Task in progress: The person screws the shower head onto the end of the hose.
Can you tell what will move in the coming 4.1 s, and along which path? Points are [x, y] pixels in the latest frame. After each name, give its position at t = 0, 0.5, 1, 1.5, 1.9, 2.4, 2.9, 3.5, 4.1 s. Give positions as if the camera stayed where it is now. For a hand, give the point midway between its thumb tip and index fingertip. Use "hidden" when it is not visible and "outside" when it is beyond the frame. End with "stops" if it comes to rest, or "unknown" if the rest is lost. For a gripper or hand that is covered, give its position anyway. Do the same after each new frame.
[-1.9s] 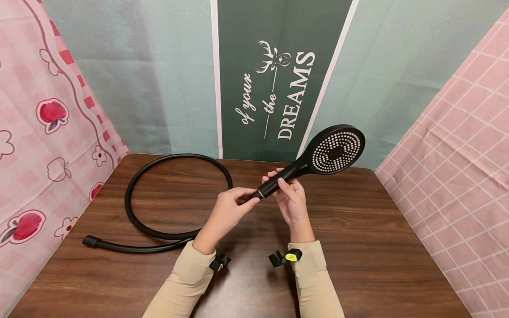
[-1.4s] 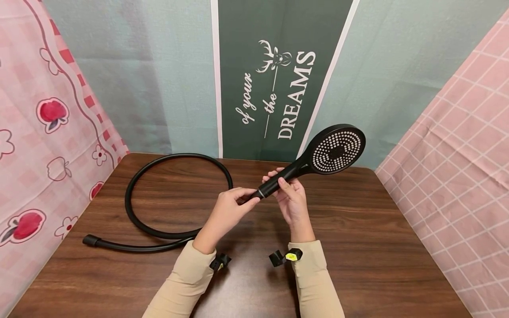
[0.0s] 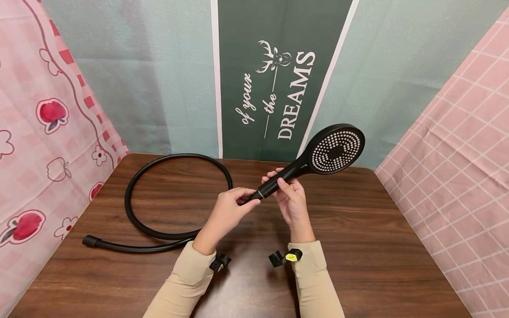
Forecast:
black handheld shower head: [317, 159] [317, 159] [317, 159] [319, 159] [314, 159] [311, 158] [304, 153] [295, 172] hidden
right hand: [283, 174] [284, 174] [284, 174] [285, 175] [281, 173] [306, 171] [343, 157] [335, 169] unknown

